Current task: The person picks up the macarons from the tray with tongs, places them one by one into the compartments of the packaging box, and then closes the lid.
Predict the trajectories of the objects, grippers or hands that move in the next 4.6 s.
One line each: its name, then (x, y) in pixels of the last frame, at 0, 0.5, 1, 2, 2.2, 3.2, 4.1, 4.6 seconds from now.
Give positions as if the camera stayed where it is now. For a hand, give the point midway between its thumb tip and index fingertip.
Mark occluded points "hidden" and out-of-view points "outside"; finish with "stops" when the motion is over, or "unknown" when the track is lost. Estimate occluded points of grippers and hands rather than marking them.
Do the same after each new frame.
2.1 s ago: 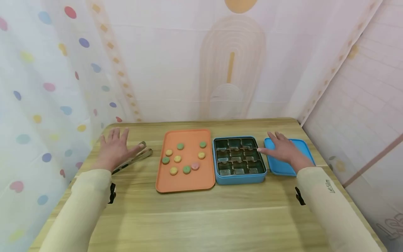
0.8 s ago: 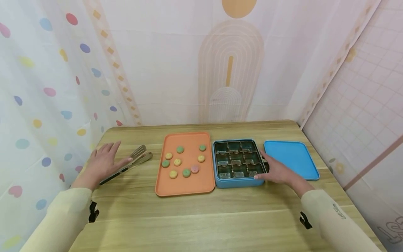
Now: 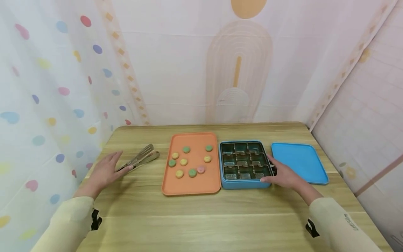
metal tongs: (137, 160) (137, 160) (137, 160) (137, 160) (137, 160) (135, 157) (145, 151) (148, 151)
left hand: (119, 159) (116, 163) (116, 164) (119, 170) (119, 170) (120, 167) (128, 160) (132, 159)

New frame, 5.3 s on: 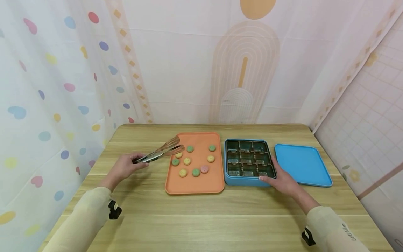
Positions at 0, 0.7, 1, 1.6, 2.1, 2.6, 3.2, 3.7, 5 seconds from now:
metal tongs: (159, 153) (157, 165) (158, 172) (158, 175) (159, 176) (159, 175) (161, 170) (172, 164) (209, 161)
yellow macaron: (183, 173) (183, 173) (183, 173) (183, 173) (183, 173) (182, 172) (185, 165) (195, 160) (231, 160)
left hand: (140, 160) (137, 171) (138, 176) (138, 180) (137, 181) (138, 180) (140, 175) (151, 169) (186, 165)

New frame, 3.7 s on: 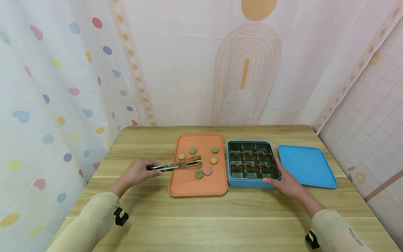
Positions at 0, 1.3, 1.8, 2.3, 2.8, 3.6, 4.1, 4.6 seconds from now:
metal tongs: (175, 166) (212, 163) (217, 165) (217, 164) (214, 163) (207, 159) (199, 157) (187, 158)
yellow macaron: (198, 162) (234, 162) (240, 164) (237, 176) stops
left hand: (154, 171) (189, 167) (195, 168) (195, 168) (192, 167) (186, 164) (178, 163) (168, 163)

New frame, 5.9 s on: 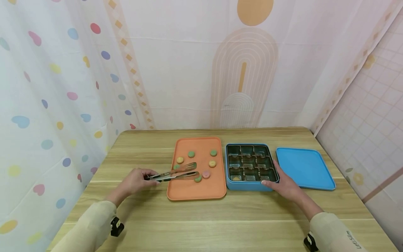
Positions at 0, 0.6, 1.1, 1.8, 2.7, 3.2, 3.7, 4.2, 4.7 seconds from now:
metal tongs: (172, 175) (173, 180) (175, 180) (174, 180) (175, 181) (174, 181) (174, 179) (181, 173) (202, 165)
green macaron: (198, 178) (198, 178) (198, 178) (198, 178) (198, 178) (197, 178) (197, 176) (204, 168) (225, 163)
left hand: (151, 180) (152, 185) (153, 185) (153, 184) (153, 186) (153, 187) (153, 186) (160, 178) (180, 171)

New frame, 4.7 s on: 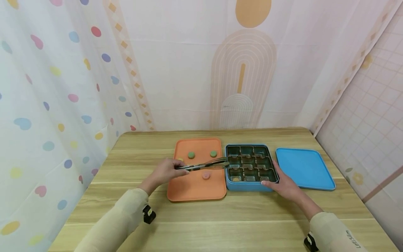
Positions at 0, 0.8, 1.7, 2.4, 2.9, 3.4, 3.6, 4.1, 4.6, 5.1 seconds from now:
metal tongs: (201, 166) (227, 167) (222, 161) (202, 155) (189, 159) (180, 172) (180, 174) (182, 178) stops
green macaron: (225, 163) (250, 167) (250, 179) stops
left hand: (180, 172) (205, 173) (200, 167) (181, 162) (168, 167) (160, 177) (159, 180) (161, 183) stops

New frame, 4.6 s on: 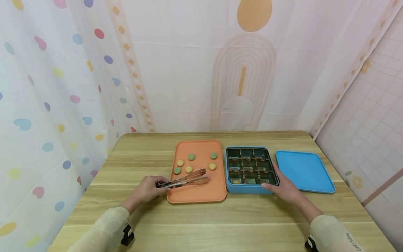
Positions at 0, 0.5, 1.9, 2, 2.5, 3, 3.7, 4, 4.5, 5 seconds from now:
metal tongs: (183, 181) (183, 181) (187, 174) (189, 172) (200, 165) (215, 164) (238, 166) (244, 169) (245, 171) (242, 169)
pink macaron: (206, 178) (205, 177) (208, 169) (210, 167) (222, 161) (237, 160) (259, 164) (265, 169) (267, 171) (264, 181)
left hand: (162, 186) (163, 186) (166, 181) (167, 180) (179, 172) (193, 169) (213, 171) (220, 173) stops

